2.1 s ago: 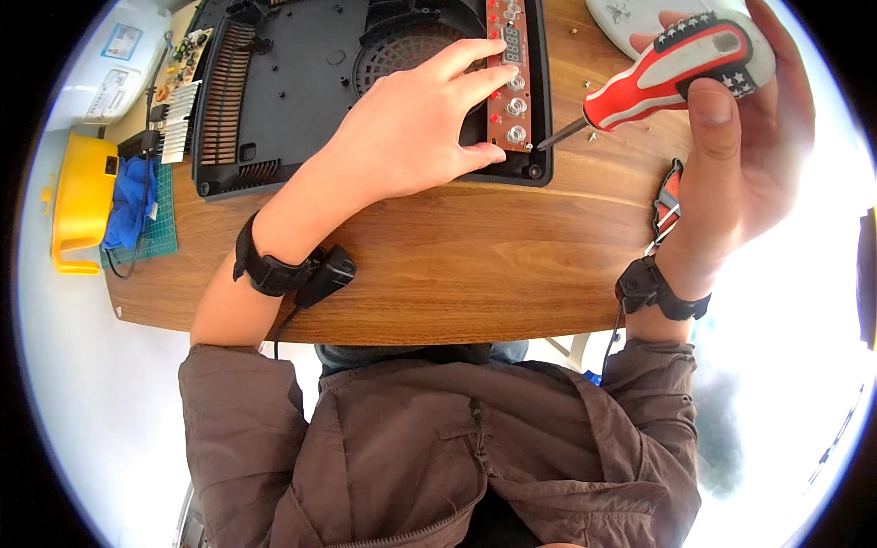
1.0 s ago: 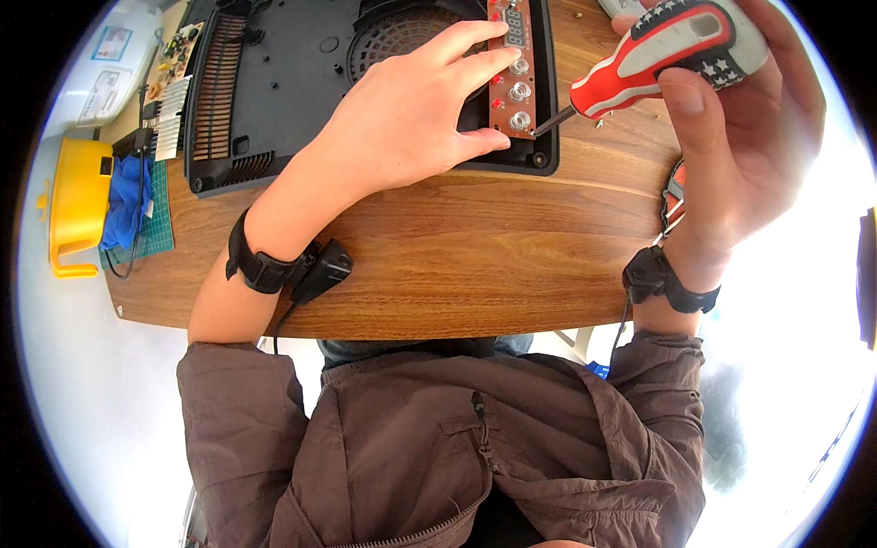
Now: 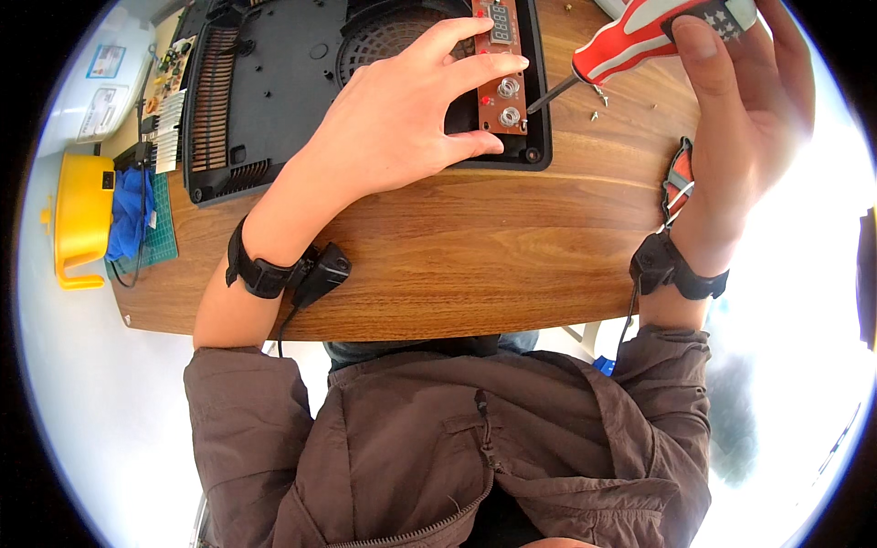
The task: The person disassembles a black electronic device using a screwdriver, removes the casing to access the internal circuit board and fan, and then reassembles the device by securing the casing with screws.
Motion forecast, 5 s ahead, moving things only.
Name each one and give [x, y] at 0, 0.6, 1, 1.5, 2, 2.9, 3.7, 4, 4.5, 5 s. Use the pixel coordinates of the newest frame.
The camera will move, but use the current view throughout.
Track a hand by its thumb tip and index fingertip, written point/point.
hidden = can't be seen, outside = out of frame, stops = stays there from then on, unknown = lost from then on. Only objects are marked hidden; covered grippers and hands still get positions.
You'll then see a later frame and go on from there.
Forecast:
red and white flag-pattern screwdriver: [637, 36] [630, 41] [631, 45] [672, 46] [704, 39] [699, 57] [647, 63] [641, 64] [625, 64] [629, 81]
small silver screw: [525, 116] [522, 126] [522, 128] [530, 115] [523, 76] [516, 91] [540, 125] [547, 136] [558, 146] [577, 164]
left hand: [491, 135]/[518, 64] [501, 136]/[526, 68] [499, 137]/[523, 69] [495, 143]/[517, 70] [498, 99]/[503, 68] [489, 94]/[496, 85] [519, 114]/[516, 101] [519, 117]/[513, 103] [517, 112]/[514, 102] [501, 71]/[514, 33]

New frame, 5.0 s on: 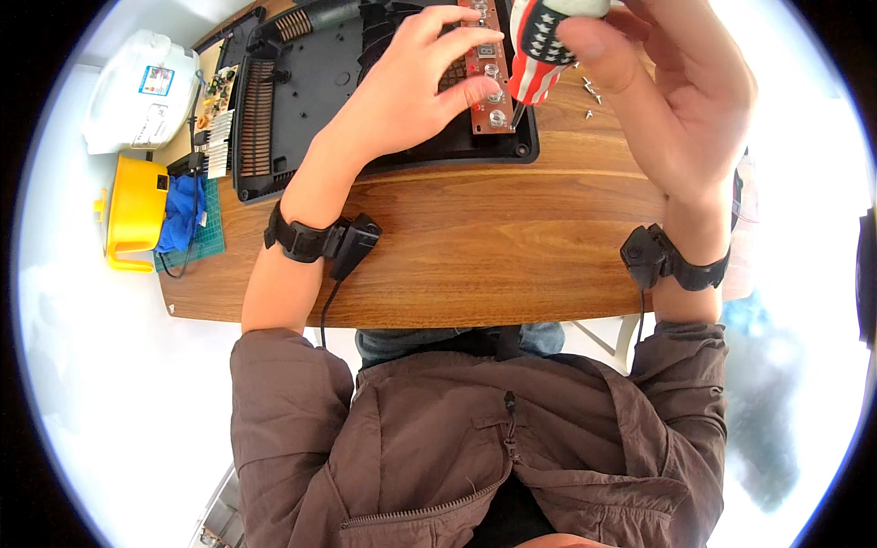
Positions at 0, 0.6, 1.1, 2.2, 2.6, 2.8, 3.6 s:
small silver screw: [513, 129] [495, 121] [489, 116] hidden hidden hidden hidden
left hand: [498, 82]/[505, 48] [506, 99]/[515, 47] unknown
right hand: [577, 33]/outside [591, 22]/outside [536, 38]/outside unknown

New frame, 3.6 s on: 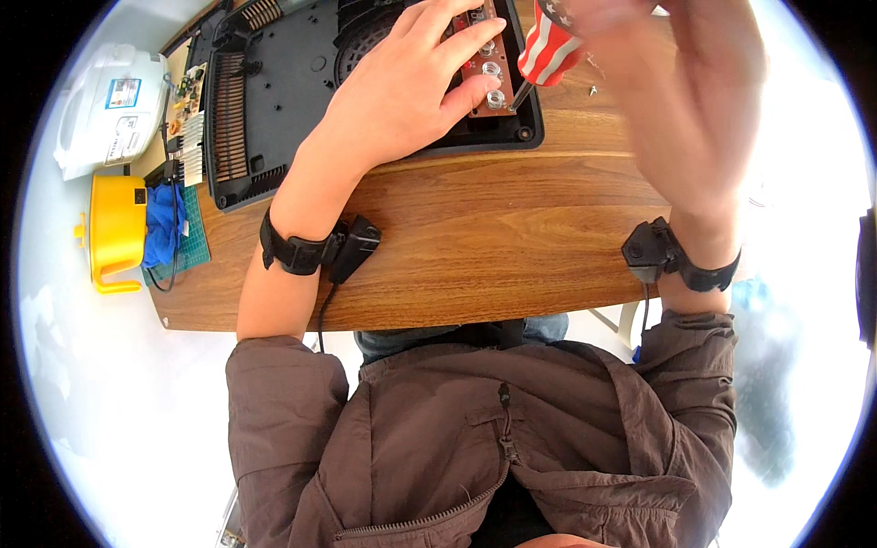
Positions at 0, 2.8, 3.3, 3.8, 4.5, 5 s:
small silver screw: hidden hidden hidden [605, 30] outside hidden
left hand: [484, 84]/[480, 42] [583, 82]/[581, 72] [584, 79]/[584, 73] [587, 12]/[595, 8] outside unknown

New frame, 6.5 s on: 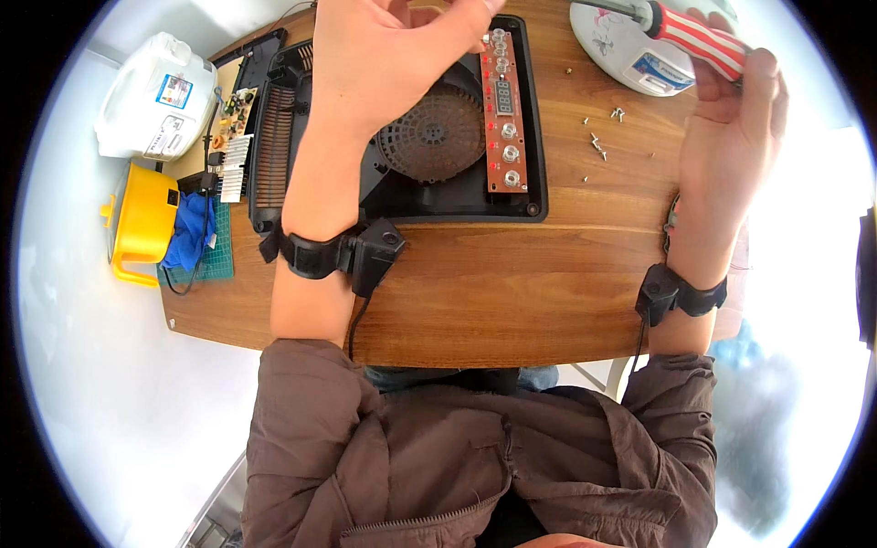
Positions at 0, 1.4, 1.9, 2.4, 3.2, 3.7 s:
red and white flag-pattern screwdriver: [678, 30] [560, 115] [520, 163] [530, 150] [516, 166] [500, 162]
left hand: outside [478, 184]/[484, 174] [487, 186]/[483, 168] stops
right hand: [766, 56]/[743, 33] [522, 132]/[536, 8] [492, 165]/[482, 86] [494, 91]/outside [456, 113]/outside [535, 176]/[511, 41]

